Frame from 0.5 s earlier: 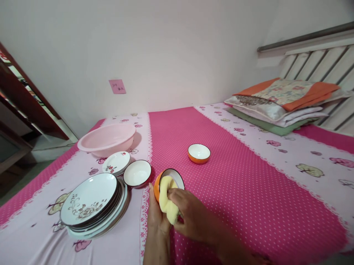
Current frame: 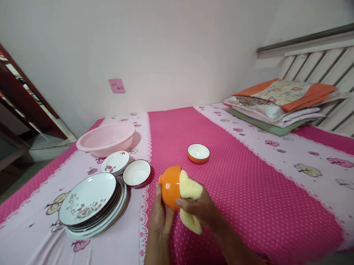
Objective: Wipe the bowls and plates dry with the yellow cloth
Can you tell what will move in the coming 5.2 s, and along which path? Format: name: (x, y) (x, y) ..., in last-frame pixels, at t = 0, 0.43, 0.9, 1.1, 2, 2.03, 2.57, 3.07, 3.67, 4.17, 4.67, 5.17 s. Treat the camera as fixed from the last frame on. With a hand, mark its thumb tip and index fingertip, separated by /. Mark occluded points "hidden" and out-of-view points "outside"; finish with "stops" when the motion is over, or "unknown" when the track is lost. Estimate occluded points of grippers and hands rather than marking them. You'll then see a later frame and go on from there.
yellow cloth: (190, 197) (199, 191) (196, 179) (187, 179) (195, 205) (193, 205) (204, 207) (192, 204) (212, 201) (181, 211) (188, 181) (186, 188)
orange bowl with white inside: (172, 188) (175, 184) (164, 192) (165, 191) (172, 194) (171, 194) (181, 204) (174, 185) (185, 193) (163, 184) stops
left hand: (160, 182)/(165, 174) (157, 181)/(170, 174) (146, 184)/(150, 183) (149, 181)/(156, 189) (154, 189)/(157, 188) (154, 190)/(158, 188) (169, 181)/(168, 197) (154, 188)/(161, 181) (169, 182)/(172, 179) (144, 186)/(152, 176) (146, 181)/(152, 175) (152, 181)/(156, 175)
right hand: (175, 201)/(175, 190) (183, 203)/(178, 183) (194, 174)/(194, 172) (183, 190)/(185, 174) (195, 178)/(177, 174) (193, 179)/(175, 175) (190, 180)/(186, 185) (196, 182)/(178, 178) (198, 176)/(192, 183) (178, 189)/(172, 184) (192, 187)/(185, 176) (194, 191)/(182, 193)

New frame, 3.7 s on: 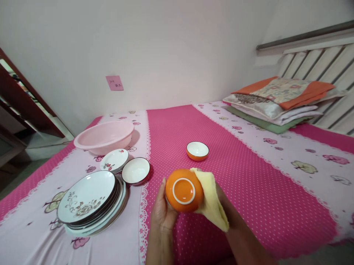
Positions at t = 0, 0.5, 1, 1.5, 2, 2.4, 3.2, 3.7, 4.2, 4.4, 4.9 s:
yellow cloth: (211, 197) (180, 207) (187, 179) (185, 185) (183, 187) (201, 184) (197, 190) (218, 168) (187, 173) (187, 177) (182, 205)
orange bowl with white inside: (184, 191) (162, 182) (162, 182) (162, 182) (164, 182) (172, 186) (181, 180) (171, 184) (177, 186) (177, 187) (174, 188)
left hand: (168, 180)/(171, 176) (143, 183)/(151, 173) (145, 179)/(150, 173) (151, 178)/(155, 173) (154, 178)/(158, 173) (153, 181)/(157, 171) (169, 174)/(171, 166) (154, 178)/(160, 171) (158, 178)/(168, 169) (160, 176)/(172, 170) (162, 174)/(172, 175)
right hand: (196, 173)/(190, 181) (177, 186)/(171, 181) (190, 184)/(184, 173) (192, 189)/(181, 190) (190, 192)/(177, 191) (201, 165)/(193, 167) (185, 187)/(185, 180) (228, 159)/(224, 156) (179, 189)/(174, 176) (180, 194)/(175, 186) (180, 204)/(184, 210)

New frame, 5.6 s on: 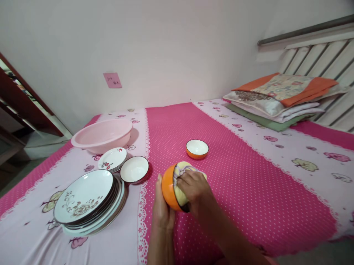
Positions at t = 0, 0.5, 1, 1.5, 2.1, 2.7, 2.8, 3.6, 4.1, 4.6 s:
yellow cloth: (184, 183) (202, 225) (214, 168) (181, 188) (179, 191) (179, 191) (179, 191) (179, 191) (179, 191) (179, 187)
orange bowl with white inside: (175, 188) (185, 199) (151, 185) (151, 184) (158, 189) (201, 143) (201, 142) (198, 145) stops
left hand: (162, 175)/(172, 169) (173, 183)/(177, 173) (136, 185)/(144, 173) (135, 184)/(144, 171) (138, 181)/(148, 172) (148, 173)/(159, 170) (149, 175)/(157, 173) (145, 180)/(148, 177) (162, 178)/(159, 178) (167, 180)/(163, 179)
right hand: (179, 188)/(169, 183) (184, 195)/(177, 191) (222, 165)/(217, 168) (180, 200)/(179, 177) (177, 184)/(173, 183) (211, 148)/(209, 149) (210, 144)/(210, 147) (203, 145)/(206, 145) (200, 171)/(200, 176) (184, 181)/(181, 171)

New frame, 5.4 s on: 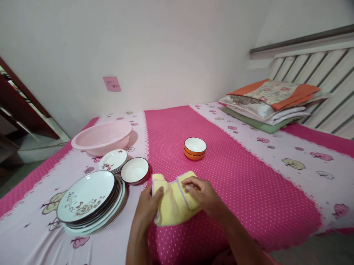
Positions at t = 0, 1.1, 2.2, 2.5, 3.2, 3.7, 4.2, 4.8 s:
yellow cloth: (175, 199) (171, 207) (170, 207) (172, 203) (184, 197) (179, 190) stops
left hand: (166, 186)/(165, 187) (149, 196)/(145, 209) (158, 202)/(155, 194) (161, 189)/(160, 184) (177, 182)/(177, 177) (187, 196)/(182, 181) (139, 189)/(140, 187) (137, 177)/(134, 175)
right hand: (186, 188)/(181, 187) (181, 202)/(182, 199) (177, 198)/(172, 188) (176, 198)/(171, 187) (186, 188)/(181, 180) (184, 189)/(187, 185) (186, 188)/(185, 172) (190, 210)/(180, 199)

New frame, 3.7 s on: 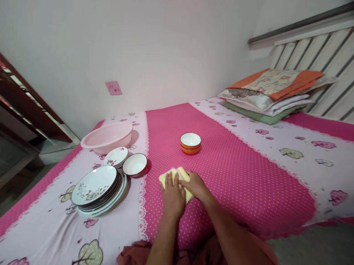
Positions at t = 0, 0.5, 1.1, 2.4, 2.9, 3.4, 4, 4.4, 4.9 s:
yellow cloth: (177, 183) (176, 186) (174, 184) (178, 164) (180, 178) (182, 182) (183, 183) (172, 187) (179, 188)
red floral bowl with white inside: (135, 165) (135, 165) (135, 166) (161, 176) (164, 173) stops
left hand: (182, 187)/(178, 174) (139, 181)/(140, 179) (137, 171)/(135, 170) (154, 172)/(157, 172) (162, 172)/(163, 168) (164, 174)/(161, 165) (166, 179)/(170, 171) (158, 172)/(166, 168) (161, 176)/(168, 170)
right hand: (180, 181)/(183, 177) (181, 179)/(180, 165) (185, 198)/(176, 189) (179, 172)/(179, 162) (169, 174)/(168, 167) (169, 175)/(167, 168) (171, 179)/(168, 171) (167, 191)/(157, 189) (170, 187)/(167, 180)

